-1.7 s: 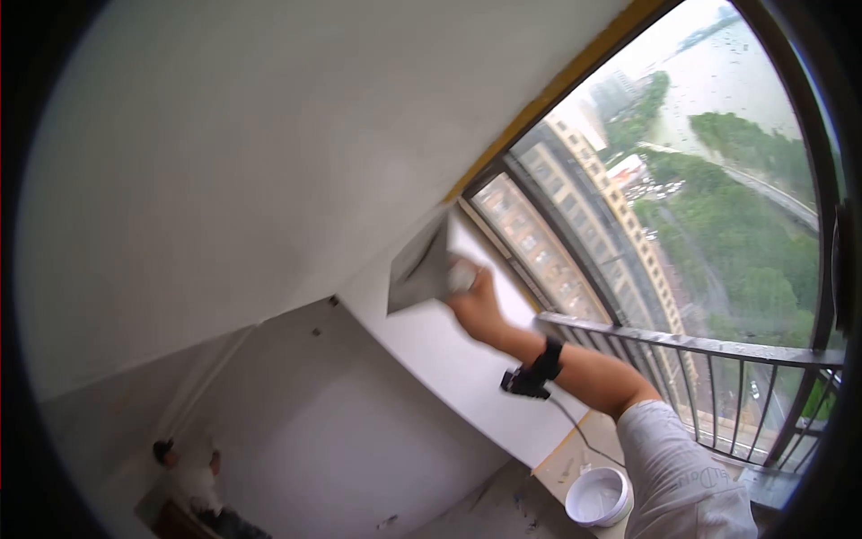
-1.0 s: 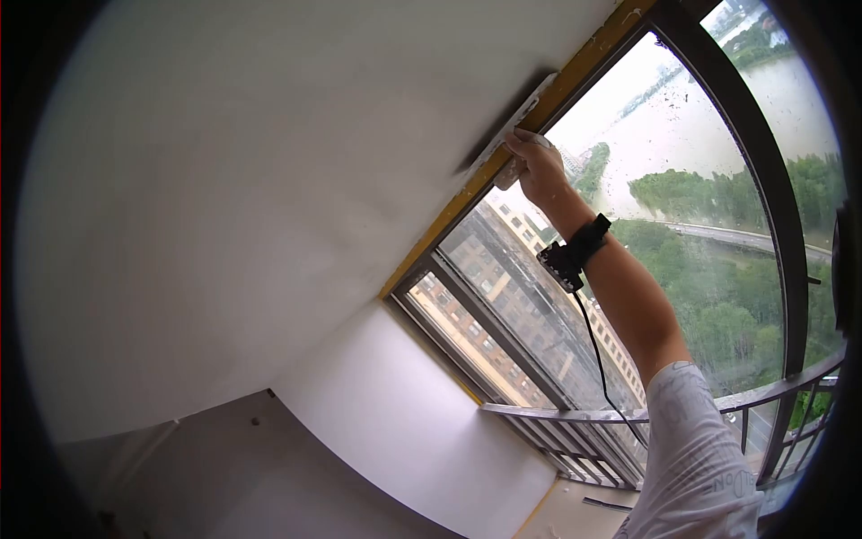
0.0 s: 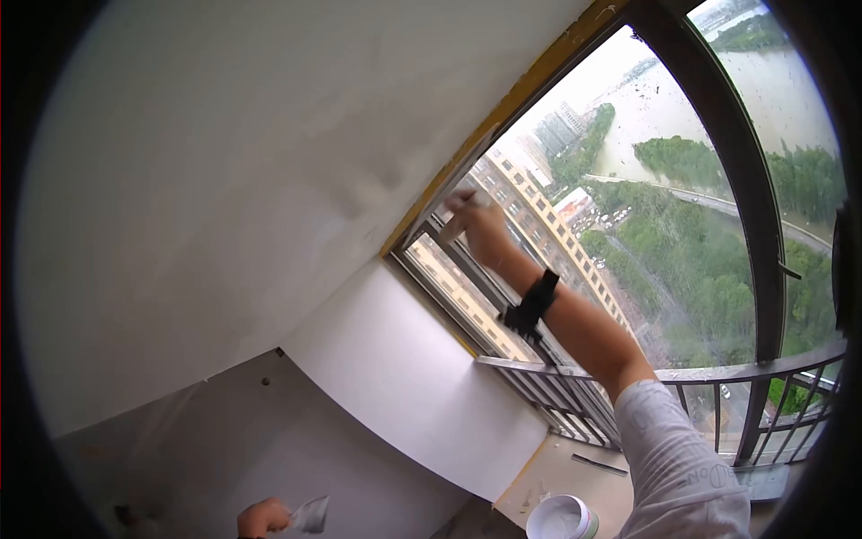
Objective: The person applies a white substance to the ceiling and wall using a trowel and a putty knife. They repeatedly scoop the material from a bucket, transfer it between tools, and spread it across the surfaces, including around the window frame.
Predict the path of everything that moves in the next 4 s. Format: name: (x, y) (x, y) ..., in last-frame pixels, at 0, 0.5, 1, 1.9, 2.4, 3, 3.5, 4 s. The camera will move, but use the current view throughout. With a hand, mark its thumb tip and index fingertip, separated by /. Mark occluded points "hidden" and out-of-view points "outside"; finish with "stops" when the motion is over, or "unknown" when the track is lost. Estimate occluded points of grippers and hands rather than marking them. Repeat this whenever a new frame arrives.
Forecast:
rectangular metal plastering trowel: (446, 190) (467, 137) (288, 283) hidden hidden (194, 305) (296, 535) (613, 482)
putty knife: (307, 516) (280, 526) outside hidden hidden outside outside hidden
left hand: (282, 520)/(282, 523) (267, 538)/outside outside unknown
right hand: (446, 207)/(446, 203) (461, 155)/(462, 150) (301, 296)/(306, 289) unknown

